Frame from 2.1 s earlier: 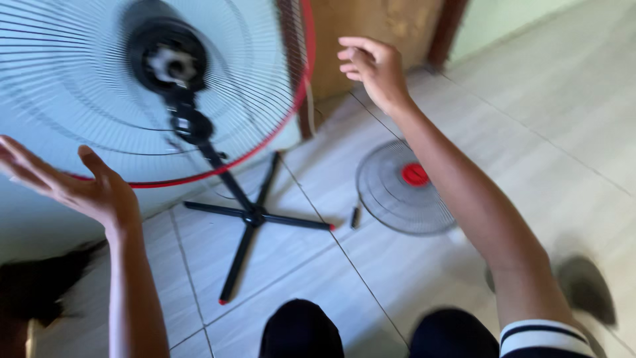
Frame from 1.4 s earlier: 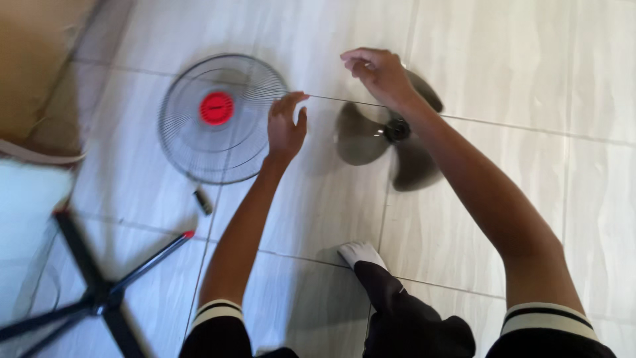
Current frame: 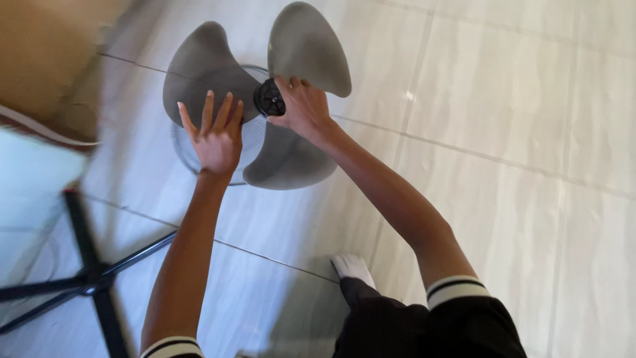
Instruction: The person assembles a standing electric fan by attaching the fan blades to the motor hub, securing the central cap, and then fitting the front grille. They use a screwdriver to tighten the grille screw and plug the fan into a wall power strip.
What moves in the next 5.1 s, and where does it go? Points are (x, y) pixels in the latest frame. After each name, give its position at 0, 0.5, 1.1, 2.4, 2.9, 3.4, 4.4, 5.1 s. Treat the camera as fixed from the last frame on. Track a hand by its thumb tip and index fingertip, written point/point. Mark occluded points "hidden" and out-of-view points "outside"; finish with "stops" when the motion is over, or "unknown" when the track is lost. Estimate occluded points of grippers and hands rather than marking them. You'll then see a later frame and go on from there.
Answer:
left hand: (236, 117)/(239, 105) outside unknown
right hand: (273, 121)/(279, 78) outside unknown

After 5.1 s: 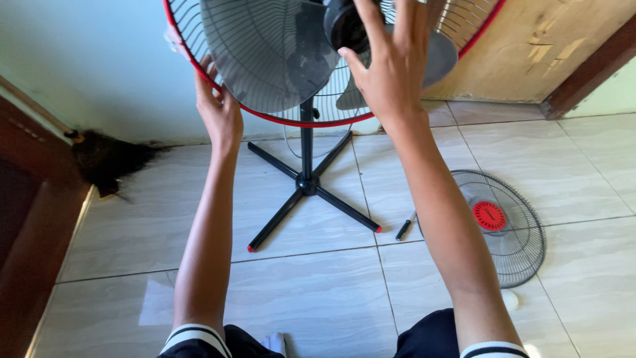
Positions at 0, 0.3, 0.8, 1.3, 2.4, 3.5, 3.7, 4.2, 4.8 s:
grey three-blade fan propeller: (348, 25) (343, 21) (350, 16) (345, 29) (345, 24) (344, 19) (351, 16) (342, 13) (344, 51)
left hand: (227, 81)/(205, 51) (237, 83)/(211, 49) (230, 97)/(205, 46) (236, 95)/(211, 50) (236, 110)/(214, 55) (213, 74)/(209, 72) (211, 78)/(215, 71) (203, 66)/(199, 52) (176, 37)/outside
right hand: (339, 50)/outside (332, 56)/outside (326, 16)/(375, 7) (332, 57)/(355, 1) (329, 49)/outside (358, 34)/(393, 7) (357, 35)/(379, 33) (351, 37)/(360, 43) outside

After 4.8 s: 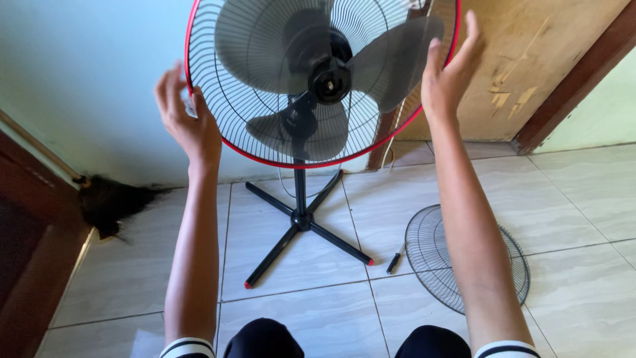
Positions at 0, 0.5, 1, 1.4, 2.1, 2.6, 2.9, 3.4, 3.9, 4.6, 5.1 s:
grey three-blade fan propeller: (329, 82) (329, 82) (329, 82) (329, 82) (329, 82) (329, 82) (329, 82) (329, 82) (329, 82) (329, 65) (328, 55)
white plastic blade cap: (502, 333) (502, 333) (502, 333) (502, 333) (502, 333) (496, 287) (491, 250) (479, 162) (369, 106) (329, 76) (324, 58)
left hand: (194, 92)/(177, 65) (192, 98)/(174, 79) (234, 123)/(221, 104) (454, 203)/(468, 201) (441, 266)/(444, 257) (470, 288)/(478, 279) (490, 276)/(493, 266) (450, 172)/(446, 153) (347, 112)/(344, 95) (321, 79)/(312, 75) (318, 67)/(309, 66)
right hand: (439, 44)/(474, 17) (439, 71)/(474, 37) (475, 141)/(473, 120) (521, 230)/(522, 220) (494, 319)/(509, 329) (490, 326)/(502, 330) (507, 286)/(518, 286) (463, 162)/(469, 150) (359, 116)/(364, 91) (327, 88)/(337, 66) (322, 73)/(335, 56)

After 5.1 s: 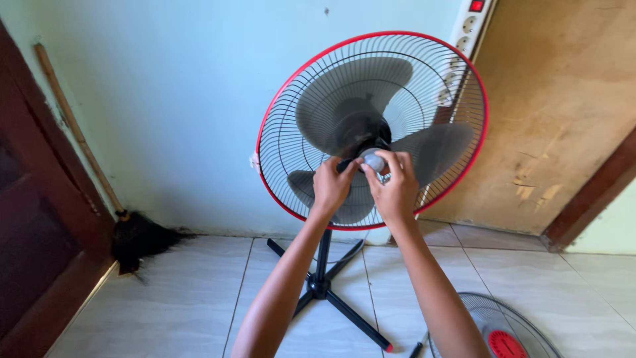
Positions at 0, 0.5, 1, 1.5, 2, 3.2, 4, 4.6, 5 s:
grey three-blade fan propeller: (371, 152) (376, 166) (373, 173) (371, 169) (373, 164) stops
left hand: (359, 161)/(351, 158) (361, 160)/(351, 161) (358, 161)/(352, 157) (356, 161)/(351, 158) (354, 163)/(349, 162) (350, 166)/(345, 163) (350, 165)/(345, 163) (349, 169)/(344, 169) (350, 170)/(344, 171)
right hand: (364, 167)/(378, 155) (363, 169)/(385, 159) (364, 173)/(385, 164) (364, 172)/(379, 158) (366, 173)/(375, 156) (360, 175)/(367, 158) (361, 175)/(368, 159) (362, 181)/(376, 167) (365, 171)/(378, 176)

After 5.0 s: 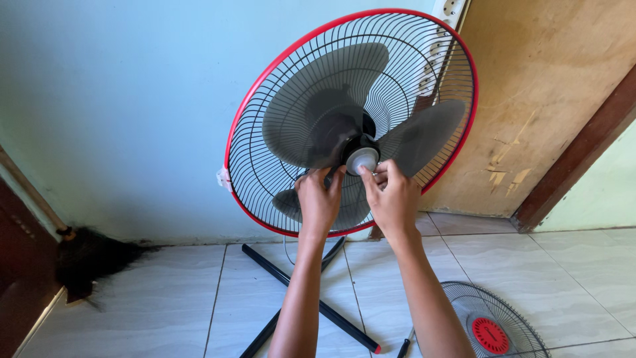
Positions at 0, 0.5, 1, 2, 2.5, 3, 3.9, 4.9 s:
right hand: (361, 168)/(375, 173) (355, 174)/(377, 163) (365, 160)/(374, 188) (356, 172)/(355, 167) (354, 166)/(378, 170) (357, 179)/(361, 166) (359, 177)/(369, 156) (350, 176)/(373, 172)

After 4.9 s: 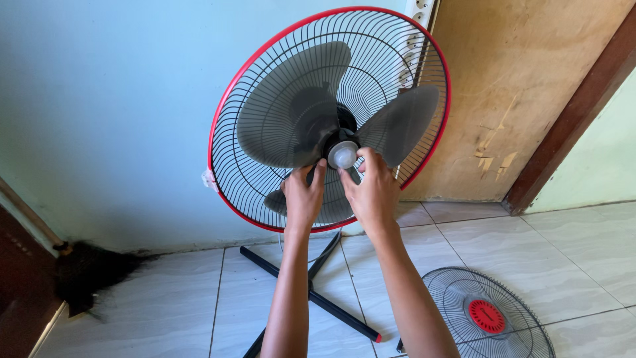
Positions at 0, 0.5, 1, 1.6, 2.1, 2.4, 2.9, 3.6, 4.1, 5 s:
left hand: (322, 160)/(319, 163) (319, 158)/(319, 163) (319, 161)/(319, 167) (317, 164)/(317, 166) (320, 163)/(321, 167) (320, 161)/(321, 172) (322, 162)/(322, 171) (323, 162)/(323, 164) (324, 163)/(324, 167) (319, 164)/(322, 186)
right hand: (336, 169)/(359, 163) (337, 169)/(364, 150) (331, 168)/(362, 157) (333, 159)/(355, 163) (335, 162)/(358, 162) (335, 169)/(362, 166) (336, 164)/(358, 172) (339, 160)/(357, 170) (341, 171)/(364, 162) (335, 167)/(360, 169)

